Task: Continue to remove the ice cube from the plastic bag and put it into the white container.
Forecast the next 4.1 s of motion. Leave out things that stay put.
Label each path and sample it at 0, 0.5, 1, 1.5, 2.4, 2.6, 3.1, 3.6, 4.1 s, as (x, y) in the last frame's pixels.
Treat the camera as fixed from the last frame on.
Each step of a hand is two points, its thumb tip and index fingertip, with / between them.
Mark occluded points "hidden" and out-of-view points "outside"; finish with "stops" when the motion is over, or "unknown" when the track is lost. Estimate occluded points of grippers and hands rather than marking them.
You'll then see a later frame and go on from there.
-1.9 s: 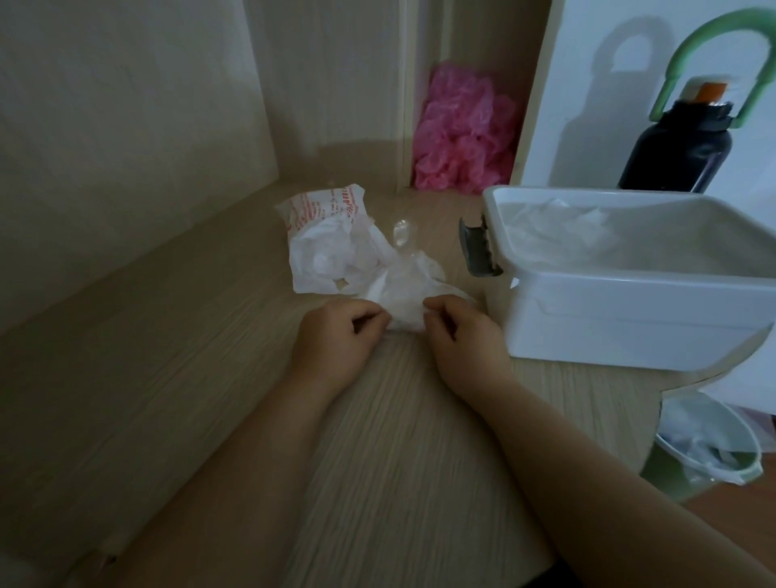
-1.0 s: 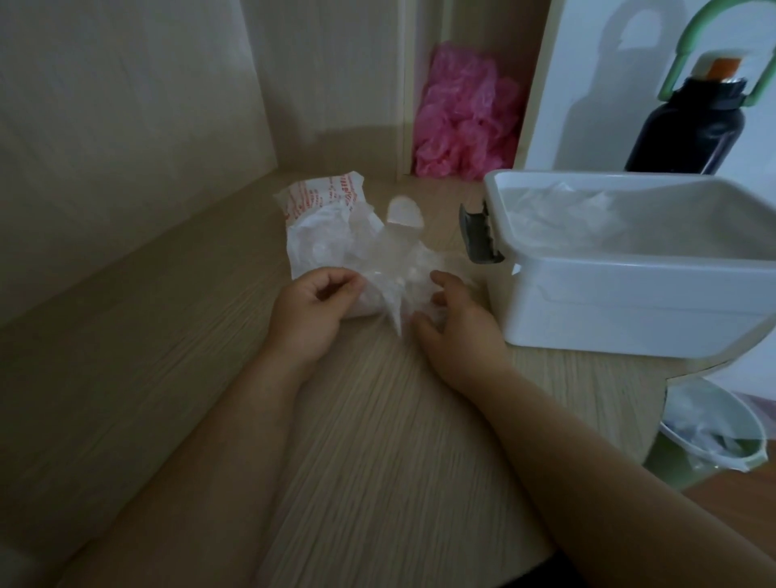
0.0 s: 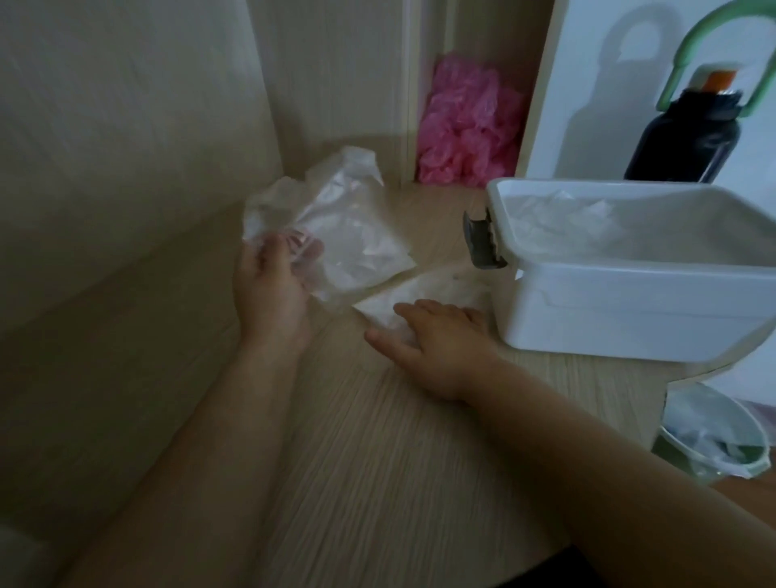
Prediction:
clear plastic glove: (333, 224) (341, 165) (540, 147) (630, 225) (598, 223) stops
clear plastic glove: (418, 297) (418, 297) (418, 297) (418, 297) (418, 297) (418, 297) (426, 296) (422, 284) (399, 296)
left hand: (285, 237)/(295, 238) (291, 114)/(312, 96) (475, 163)/(487, 165) (627, 233)/(621, 196) (600, 185)/(584, 170) (489, 151)/(492, 137) (431, 336)/(420, 313) (408, 299)/(410, 293) (379, 273)/(384, 269)
right hand: (365, 328)/(389, 301) (389, 117)/(395, 169) (625, 149)/(622, 143) (661, 206)/(696, 172) (618, 176)/(612, 153) (550, 136)/(539, 128) (448, 316)/(442, 280) (424, 291)/(437, 252) (411, 299)/(422, 261)

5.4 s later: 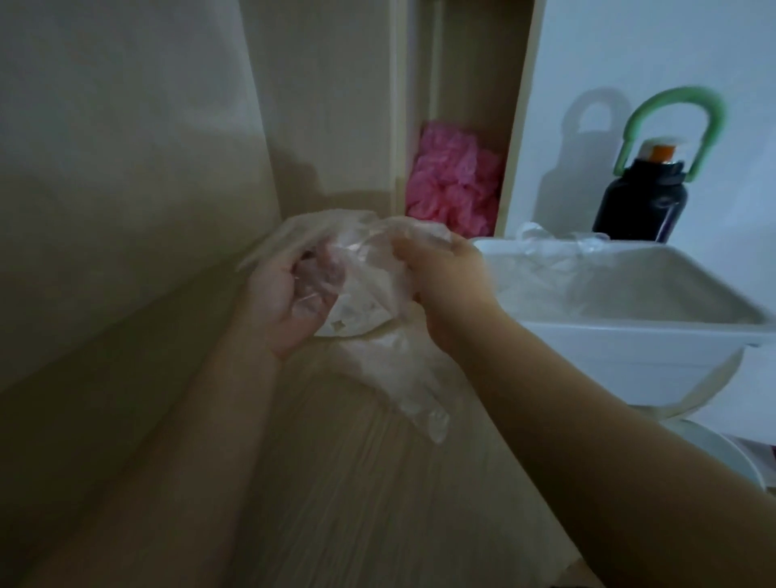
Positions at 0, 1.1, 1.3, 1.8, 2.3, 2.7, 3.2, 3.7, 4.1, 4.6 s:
clear plastic glove: (358, 249) (567, 267) (578, 277) (579, 293) (544, 289) stops
clear plastic glove: (400, 370) (400, 370) (400, 370) (400, 370) (400, 370) (400, 370) (380, 344) (325, 307) (320, 251) (402, 235)
left hand: (330, 235)/(334, 240) (431, 191)/(436, 192) (558, 214)/(584, 201) (542, 335)/(548, 335) (486, 223)/(494, 208) (403, 360)/(401, 330) (351, 334)/(357, 340) (265, 298)/(283, 302) (293, 219)/(317, 214) (365, 182)/(378, 192)
right hand: (385, 233)/(392, 237) (615, 258)/(648, 261) (609, 276)/(645, 252) (605, 333)/(588, 316) (528, 225)/(522, 206) (406, 343)/(397, 311) (395, 349)/(416, 315) (364, 382)/(377, 369) (360, 248)/(402, 253) (442, 211)/(431, 236)

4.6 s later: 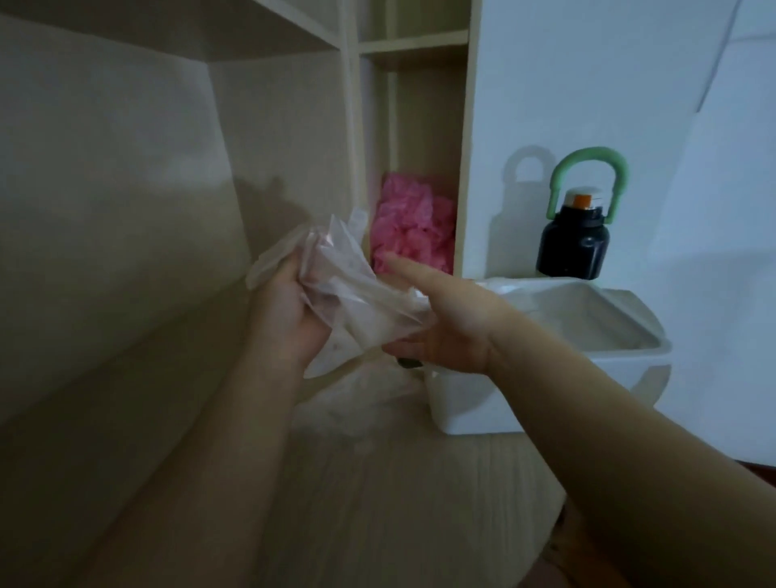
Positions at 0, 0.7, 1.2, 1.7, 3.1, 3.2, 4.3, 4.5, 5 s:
clear plastic glove: (346, 285) (445, 279) (503, 319) (509, 326) (503, 316) stops
clear plastic glove: (352, 402) (352, 402) (352, 402) (352, 402) (365, 394) (352, 402) (280, 356) (271, 331) (322, 280)
left hand: (313, 239)/(324, 248) (340, 182)/(411, 223) (428, 240)/(411, 209) (496, 360)/(503, 337) (320, 397)/(328, 390) (308, 389)/(316, 383) (239, 373)/(248, 368) (253, 343)/(261, 343) (279, 295)/(286, 299)
right hand: (373, 266)/(371, 285) (503, 256)/(510, 232) (562, 301)/(557, 268) (532, 357)/(521, 332) (362, 423)/(369, 373) (355, 407)/(369, 364) (332, 419)/(353, 364) (309, 378)/(337, 339) (358, 299)/(361, 293)

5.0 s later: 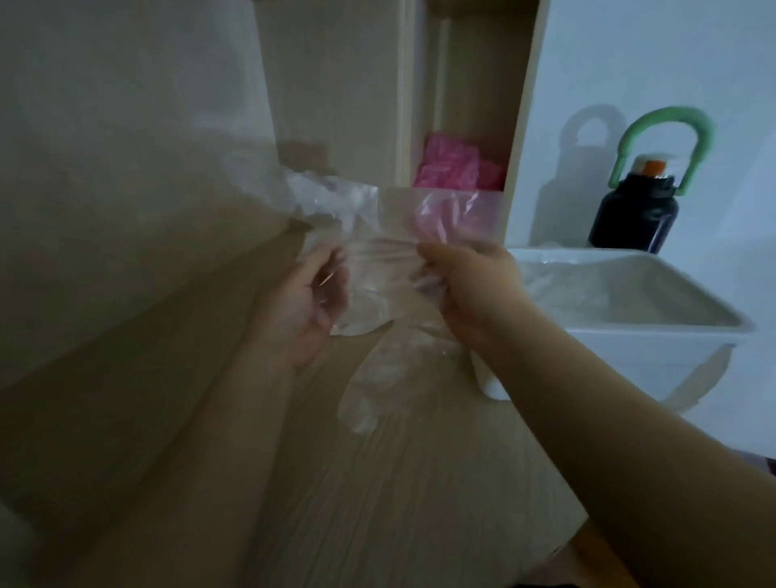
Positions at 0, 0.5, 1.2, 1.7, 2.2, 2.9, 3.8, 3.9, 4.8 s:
clear plastic glove: (370, 236) (511, 282) (545, 306) (562, 286) (562, 286) (562, 286) hidden hidden hidden
clear plastic glove: (400, 370) (400, 370) (400, 370) (400, 370) (401, 362) (365, 313) (431, 223) (459, 221) (572, 289)
left hand: (337, 244)/(346, 248) (440, 197)/(423, 177) (540, 322)/(531, 323) (442, 238)/(453, 230) (371, 374)/(377, 373) (365, 318)/(372, 318) (408, 230)/(412, 227) (425, 229)/(428, 226) (552, 326)/(543, 292)
right hand: (419, 253)/(421, 248) (602, 277)/(600, 280) (581, 331)/(583, 316) (476, 243)/(474, 222) (424, 369)/(421, 338) (396, 321)/(424, 325) (483, 205)/(519, 190) (494, 219)/(531, 193) (592, 235)/(610, 203)

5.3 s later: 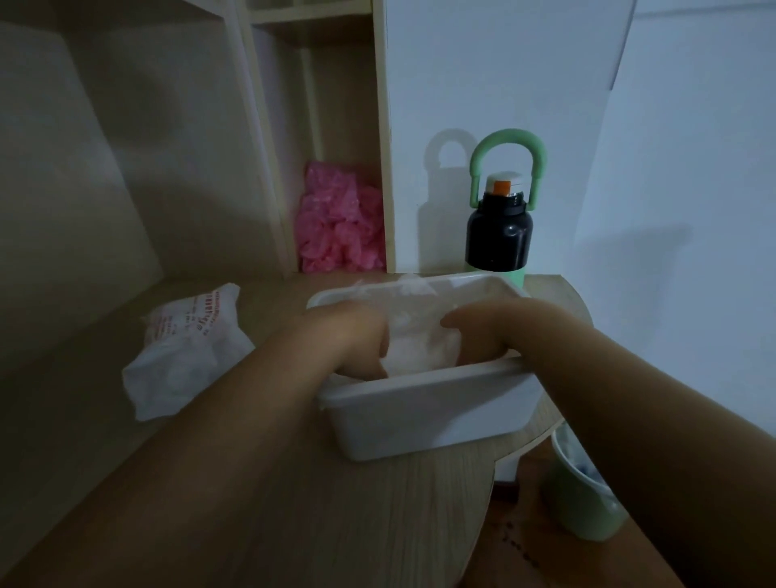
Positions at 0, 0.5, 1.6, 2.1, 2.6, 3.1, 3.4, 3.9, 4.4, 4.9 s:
white plastic bag with red print: (186, 350) (186, 350) (185, 377) (209, 382) (211, 373) (210, 381) (209, 373) (212, 368) (229, 369) (229, 369)
clear plastic glove: (418, 333) (378, 337) stops
clear plastic glove: hidden hidden hidden hidden hidden hidden hidden hidden (164, 412) (151, 396)
bunch of clear plastic gloves: hidden hidden hidden hidden (206, 393) (185, 400) (177, 406) (197, 401) (184, 436) (175, 444)
left hand: (387, 373)/(386, 350) (259, 289)/(267, 269) (148, 407)/(146, 393) (201, 436)/(161, 392) (207, 425)/(207, 411) (138, 411)/(135, 375) (153, 411)/(117, 364) (178, 416)/(167, 397) (144, 383)/(154, 382) (134, 383)/(155, 394)
right hand: (447, 363)/(437, 319) (310, 297)/(312, 268) (210, 394)/(216, 382) (238, 418)/(226, 382) (193, 433)/(202, 379) (223, 403)/(227, 360) (239, 412)/(230, 383) (236, 402)/(237, 377) (165, 469)/(198, 376) (149, 459)/(188, 362)

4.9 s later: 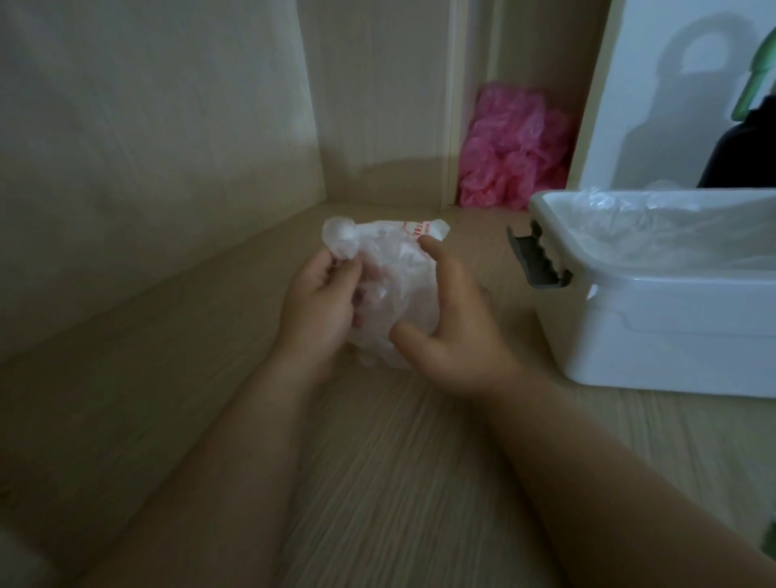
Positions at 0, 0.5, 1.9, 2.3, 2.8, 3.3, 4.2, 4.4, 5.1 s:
clear plastic glove: (370, 267) (319, 256) (414, 108) (565, 71) (539, 76) outside (673, 224) (695, 242) (670, 267)
bunch of clear plastic gloves: (394, 315) (378, 312) (415, 363) (415, 363) (415, 363) (415, 363) (415, 363) (415, 363) hidden
left hand: (355, 251)/(376, 263) (302, 225)/(292, 226) outside outside/(488, 21) (475, 82)/(492, 100) outside (641, 90)/(610, 68) (740, 203)/(695, 196) (651, 309)/(620, 318)
right hand: (385, 315)/(408, 238) (389, 326)/(390, 294) (478, 108)/(464, 154) outside outside outside outside outside (718, 302)/(669, 268)

